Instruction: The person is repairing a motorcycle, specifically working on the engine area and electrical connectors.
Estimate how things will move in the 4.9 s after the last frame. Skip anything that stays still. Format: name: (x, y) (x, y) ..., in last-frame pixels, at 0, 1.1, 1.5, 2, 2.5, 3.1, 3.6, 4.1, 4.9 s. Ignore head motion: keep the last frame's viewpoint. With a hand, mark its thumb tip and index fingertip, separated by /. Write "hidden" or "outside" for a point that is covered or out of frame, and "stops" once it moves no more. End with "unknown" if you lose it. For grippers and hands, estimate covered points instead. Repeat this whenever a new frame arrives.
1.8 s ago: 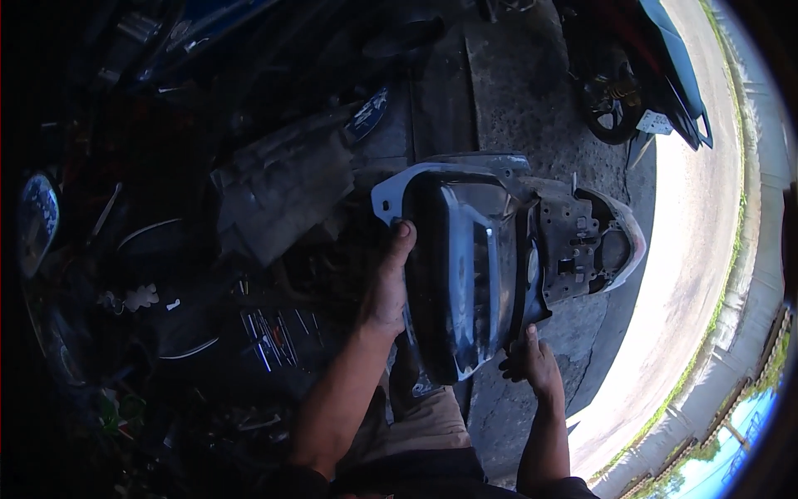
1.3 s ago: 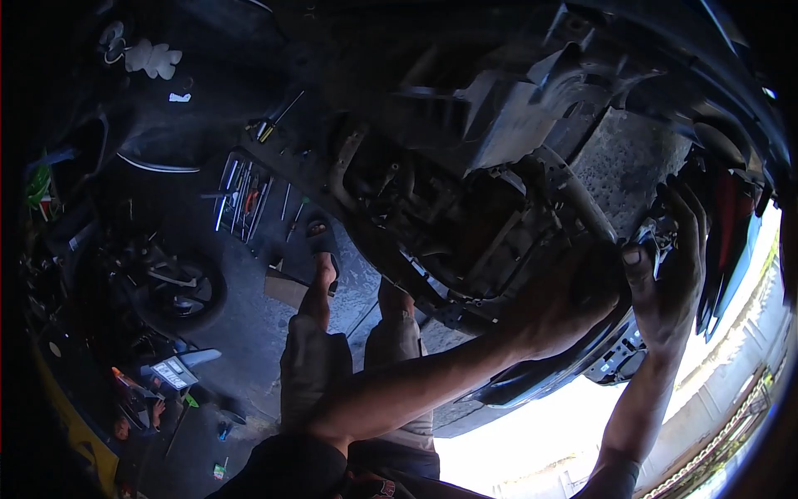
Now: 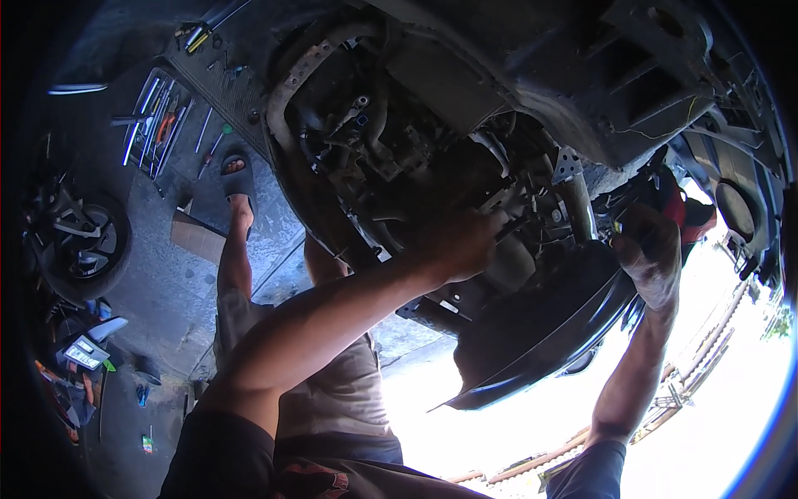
black fuel tank: (549, 331) (553, 331) (540, 320) (539, 316) (534, 311) (520, 304) (542, 318) (554, 333) (558, 341)
left hand: (486, 240)/(497, 221) (534, 228)/(543, 221) (523, 214)/(526, 213) (505, 218)/(502, 213) (530, 209)/(536, 208) (529, 210)/(533, 198) (522, 199)/(529, 202) (533, 229)/(526, 213) (534, 258)/(529, 262)
right hand: (614, 237)/(637, 248) (619, 241)/(643, 251) (598, 223)/(627, 237) (592, 221)/(621, 235) (586, 213)/(611, 228) (567, 188)/(585, 203) (606, 220)/(628, 232) (641, 256)/(653, 262) (653, 277)/(661, 275)

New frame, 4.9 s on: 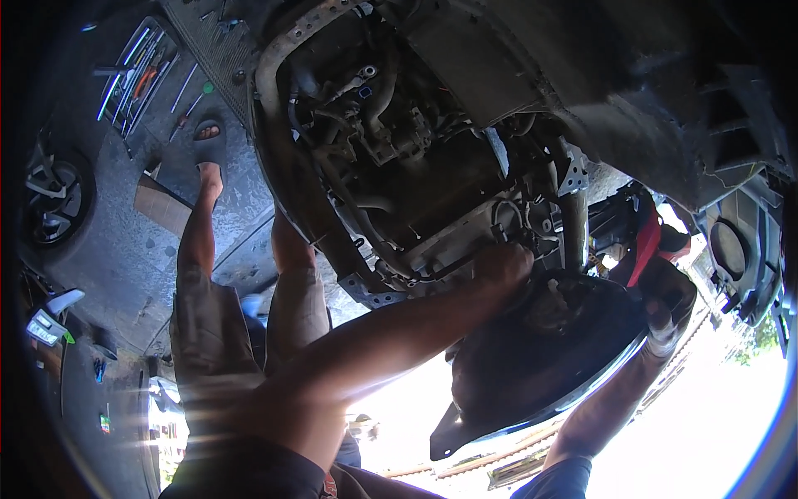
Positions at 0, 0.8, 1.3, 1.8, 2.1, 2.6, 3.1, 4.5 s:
black fuel tank: (545, 356) (546, 354) (547, 351) (546, 355) (545, 355) (548, 355) (547, 353) (543, 338)
left hand: (517, 266)/(511, 268) (550, 251)/(549, 255) (546, 261)/(546, 258) (545, 269)/(549, 259) (552, 267)/(550, 265) (550, 263)/(546, 264) (542, 273)/(548, 262) (531, 256)/(526, 259)
right hand: (649, 302)/(652, 299) (645, 295)/(651, 294) (648, 294)/(654, 296) (649, 297)/(652, 297) (647, 296)/(650, 295) (645, 294)/(647, 295) (650, 297)/(652, 298) (624, 260)/(635, 272)

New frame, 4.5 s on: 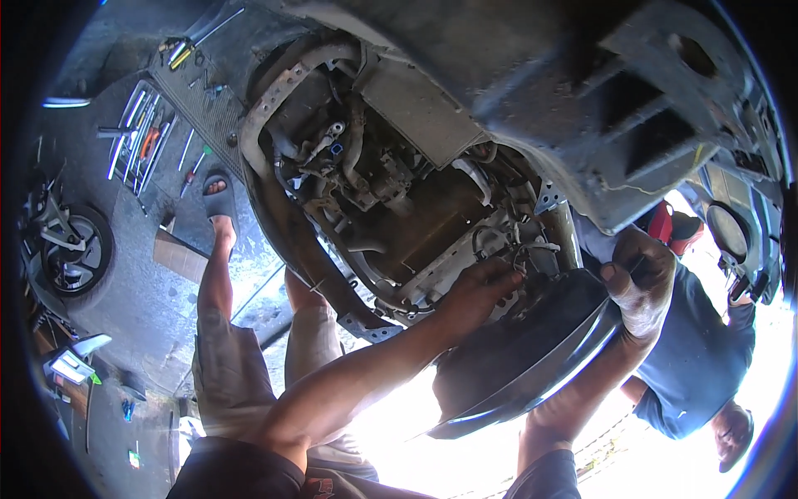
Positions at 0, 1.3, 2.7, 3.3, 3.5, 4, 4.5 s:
black fuel tank: (530, 356) (504, 334) (507, 330) (506, 335) (508, 338) stops
left hand: (518, 276)/(516, 278) (504, 227)/(501, 227) (523, 245)/(515, 245) (533, 247)/(533, 249) (523, 238)/(524, 243) (492, 259)/(494, 243) (467, 267)/(471, 252)
right hand: (603, 268)/(622, 276) (557, 228)/(563, 226) (565, 231)/(569, 219) (567, 234)/(586, 243) (565, 240)/(600, 249) stops

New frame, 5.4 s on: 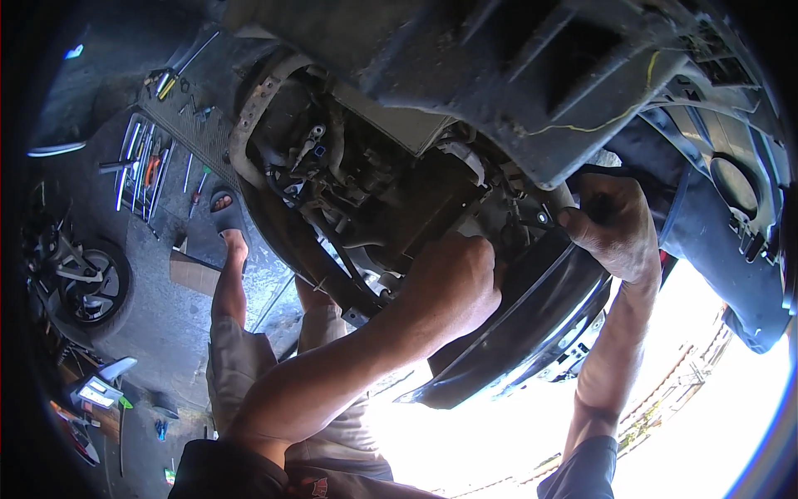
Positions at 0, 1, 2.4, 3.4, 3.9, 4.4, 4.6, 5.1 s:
black fuel tank: (524, 322) (522, 319) (517, 315) (516, 318) (517, 318) (519, 317) (516, 311) (508, 298)
left hand: (498, 263)/(472, 273) (491, 262)/(492, 252) (376, 290)/(367, 270) (388, 292)/(389, 275) (395, 303)/(386, 282) (399, 298)/(396, 286) (384, 288)/(382, 284) (458, 289)/(437, 277)
right hand: (560, 216)/(584, 221) (554, 211)/(579, 218) (544, 203)/(571, 207) (545, 202)/(564, 208) (543, 204)/(569, 211) (544, 204)/(570, 210) (540, 198)/(555, 200) (518, 171)/(532, 176)

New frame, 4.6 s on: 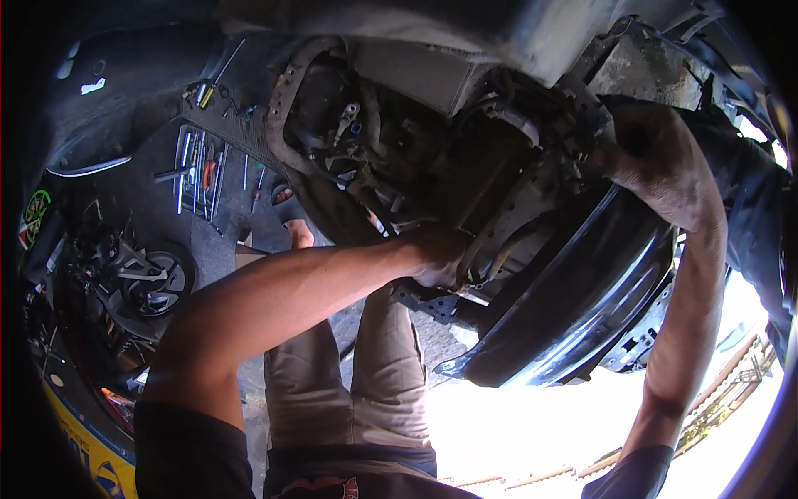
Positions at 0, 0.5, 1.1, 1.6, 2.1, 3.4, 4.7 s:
black fuel tank: (580, 289) (574, 275) (594, 269) (583, 268) (569, 267) stops
left hand: (447, 268)/(445, 264) (512, 262)/(493, 252) (493, 175)/(489, 172) (501, 180)/(497, 172) outside (262, 238)/(264, 235) (231, 228)/(234, 227)
right hand: (593, 154)/(612, 157) (565, 125)/(585, 134) (563, 365)/(547, 365) (507, 358)/(482, 358) (393, 352)/(389, 351) (335, 317)/(342, 313) (322, 250)/(333, 242)

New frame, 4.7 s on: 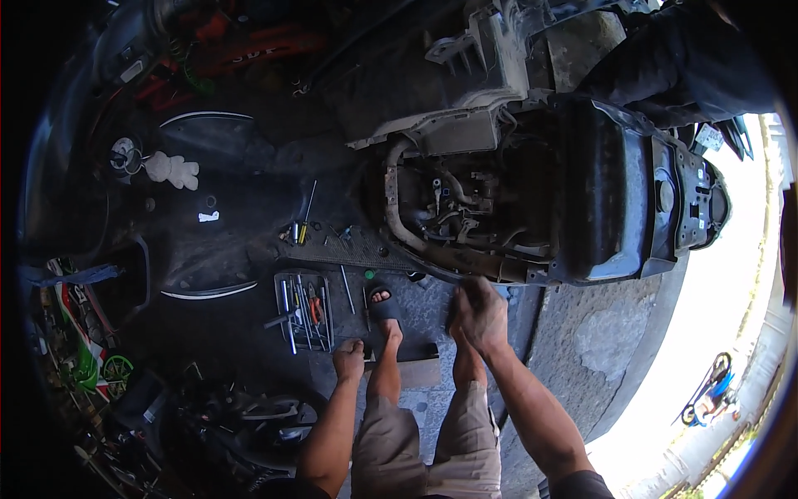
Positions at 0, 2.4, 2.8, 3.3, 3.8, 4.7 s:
small fuel injector: hidden (443, 213) (448, 218) (450, 207) (439, 199) (414, 176)
left hand: (358, 342)/(359, 342) (424, 213)/(426, 219) (442, 210)/(436, 218) (449, 192)/(450, 203) (435, 192)/(439, 203) (411, 166)/(408, 173)
right hand: (460, 289)/(465, 283) (441, 223)/(448, 219) (447, 226)/(452, 220) (447, 209)/(451, 203) (434, 204)/(441, 198) (412, 178)/(420, 171)

